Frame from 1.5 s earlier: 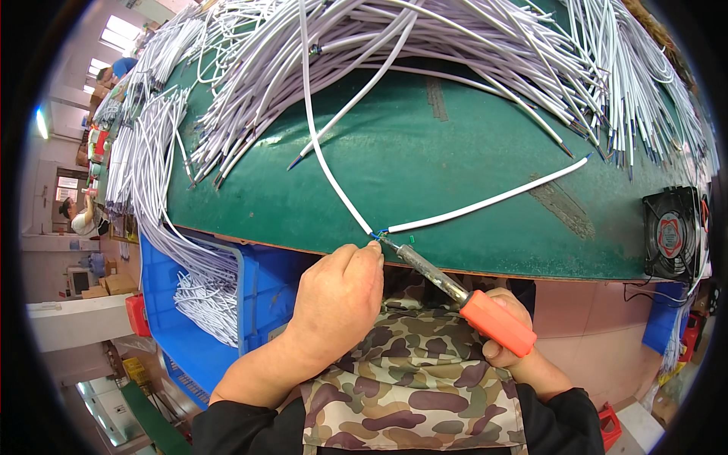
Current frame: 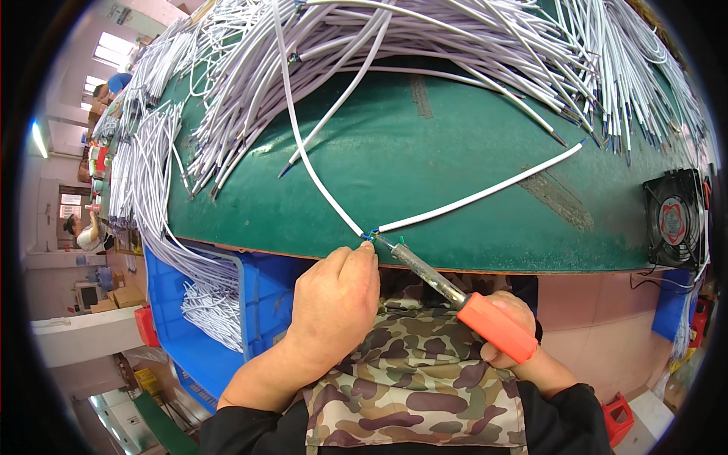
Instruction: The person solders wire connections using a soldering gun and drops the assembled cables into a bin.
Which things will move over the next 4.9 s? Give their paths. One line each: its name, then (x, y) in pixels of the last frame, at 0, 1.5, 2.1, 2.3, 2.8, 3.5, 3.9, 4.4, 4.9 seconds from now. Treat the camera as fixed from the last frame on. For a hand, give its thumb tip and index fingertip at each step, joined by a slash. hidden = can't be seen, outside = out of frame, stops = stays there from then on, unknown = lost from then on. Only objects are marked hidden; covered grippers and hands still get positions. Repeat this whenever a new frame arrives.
orange soldering gun: (479, 312) (532, 308) hidden (602, 251) (500, 193) (449, 197) (446, 183) (521, 291) (513, 307)
white three-lead cable assembly: (370, 234) (345, 246) (327, 218) (434, 248) (426, 266) (404, 263) (397, 251) stops
left hand: (372, 263)/(369, 254) (356, 270)/(356, 242) (322, 199)/(323, 208) (431, 237)/(434, 239) (400, 271)/(421, 258) (374, 267)/(383, 261) (369, 258)/(378, 249) (369, 264)/(386, 247) (372, 269)/(384, 249)
right hand: (469, 363)/(488, 303) (522, 361)/(516, 315) unknown

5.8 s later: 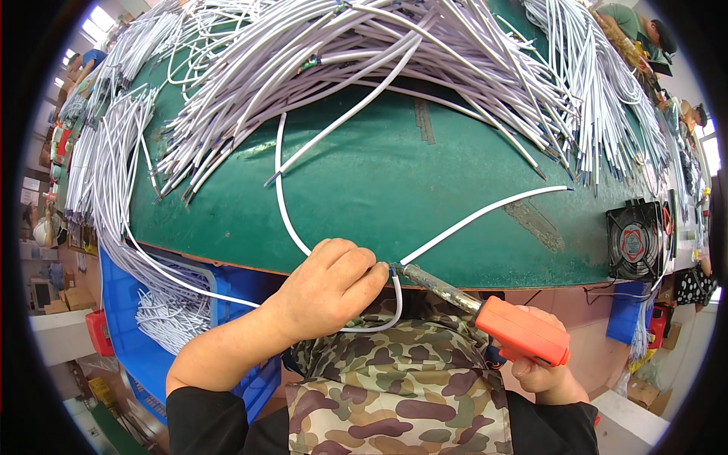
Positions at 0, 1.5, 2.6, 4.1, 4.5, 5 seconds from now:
orange soldering gun: (496, 317) (500, 312) (515, 312) (600, 317) (598, 318) (642, 304)
white three-lead cable assembly: hidden (393, 268) (394, 268) (393, 291) (392, 293) hidden
right hand: (501, 367)/(510, 317) (510, 365)/(515, 310) (511, 368)/(515, 311) (602, 382)/(579, 311) (598, 381)/(578, 313) (634, 359)/(627, 296)

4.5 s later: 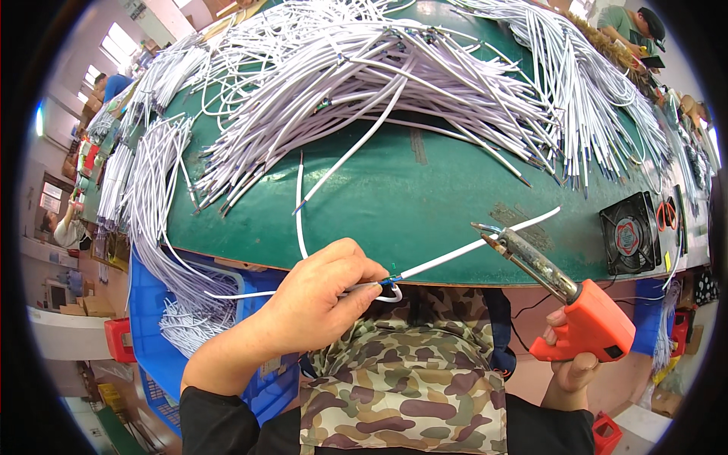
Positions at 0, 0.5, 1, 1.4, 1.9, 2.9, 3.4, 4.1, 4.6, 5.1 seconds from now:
orange soldering gun: (587, 305) (635, 289) (634, 256) (623, 233) (617, 254) (645, 312) (498, 230) (486, 201) (485, 198) (455, 222)
white three-lead cable assembly: (388, 281) (67, 236) hidden hidden hidden hidden hidden hidden hidden hidden
white three-lead cable assembly: hidden hidden hidden hidden hidden (431, 236) (423, 254) (428, 265) (429, 262) (407, 256)
left hand: (373, 292)/(379, 276) (59, 245)/(64, 246) unknown
right hand: (591, 365)/(570, 305) (633, 344)/(620, 284) (635, 308)/(616, 252) (625, 296)/(604, 234) (622, 312)/(606, 255) (632, 374)/(619, 291) (513, 289)/(481, 235) (506, 259)/(479, 211) (508, 258)/(474, 209) (484, 286)/(449, 234)

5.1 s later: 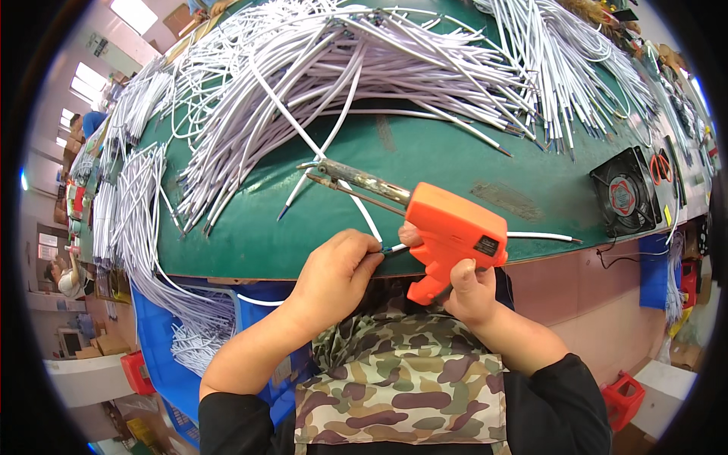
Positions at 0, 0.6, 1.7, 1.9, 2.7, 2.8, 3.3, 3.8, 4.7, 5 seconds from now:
orange soldering gun: (429, 208) (469, 244) (482, 317) (482, 320) (479, 321) (479, 321) (476, 321) (477, 320) (496, 319) (499, 319)
left hand: (375, 258)/(374, 251) (360, 273)/(376, 257) (366, 269)/(376, 255) (367, 269)/(376, 254) unknown
right hand: (468, 273)/(425, 220) (484, 303)/(454, 255) (482, 355)/(477, 321) (481, 351)/(479, 321) (477, 348)/(479, 320) (477, 347)/(478, 320) (463, 359)/(483, 310) (465, 360)/(487, 310) (485, 362)/(508, 304) (490, 363)/(517, 307)

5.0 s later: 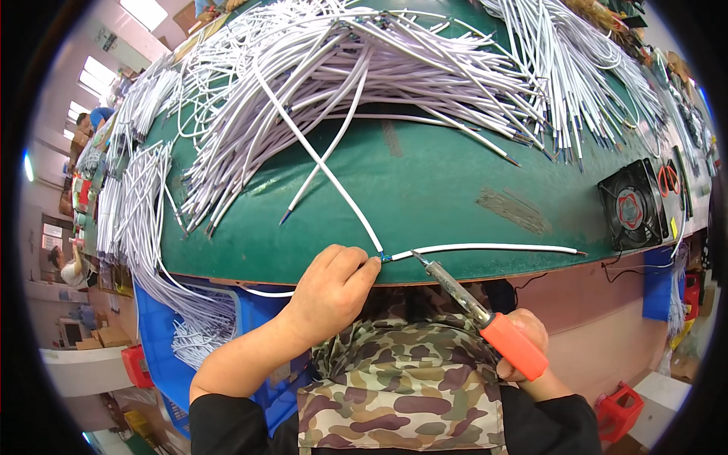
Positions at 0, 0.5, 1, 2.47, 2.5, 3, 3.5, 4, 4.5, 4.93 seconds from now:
orange soldering gun: (499, 332) (513, 331) (586, 317) (452, 206) (452, 206) (444, 206) (498, 287) (489, 300) (487, 302) (507, 298)
white three-lead cable assembly: (384, 257) (390, 256) (280, 267) (397, 238) (397, 238) (400, 241) stops
left hand: (361, 275)/(376, 263) (378, 264)/(398, 247) (286, 290)/(279, 293) (376, 248)/(385, 233) (376, 249)/(387, 236) (375, 257)/(391, 245) stops
right hand: (487, 376)/(517, 321) (495, 372)/(527, 319) (570, 364)/(567, 321) (482, 270)/(444, 209) (481, 270)/(443, 209) (478, 273)/(436, 211) (509, 346)/(493, 297) (486, 357)/(500, 294) (477, 359)/(498, 301) (509, 351)/(501, 323)

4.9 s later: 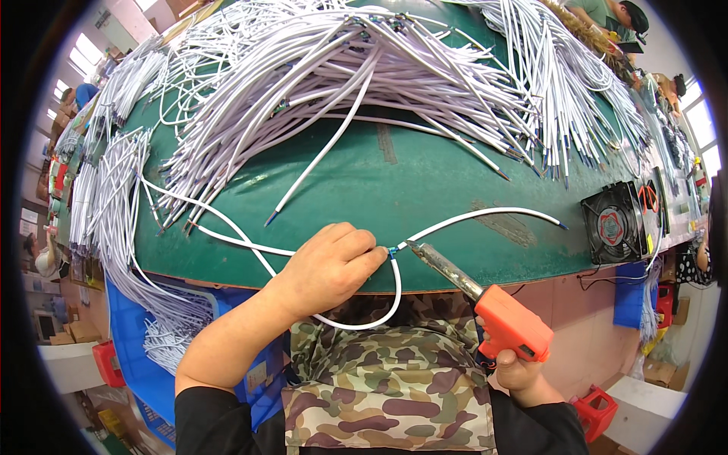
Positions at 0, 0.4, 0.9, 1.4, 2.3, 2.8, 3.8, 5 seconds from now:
orange soldering gun: (496, 307) (507, 307) (624, 298) (614, 265) (595, 269) (606, 284) (435, 234) (446, 229)
white three-lead cable assembly: (392, 251) (390, 251) (55, 270) hidden hidden hidden hidden hidden
white three-lead cable assembly: hidden hidden hidden hidden hidden outside (384, 276) (384, 269)
left hand: (362, 263)/(382, 254) (364, 262)/(383, 253) (48, 283)/(54, 254) unknown
right hand: (500, 357)/(488, 330) (513, 357)/(497, 327) (618, 356)/(602, 295) (612, 320)/(597, 259) (595, 329)/(585, 265) (604, 336)/(595, 280) (462, 295)/(433, 238) (475, 283)/(434, 240)

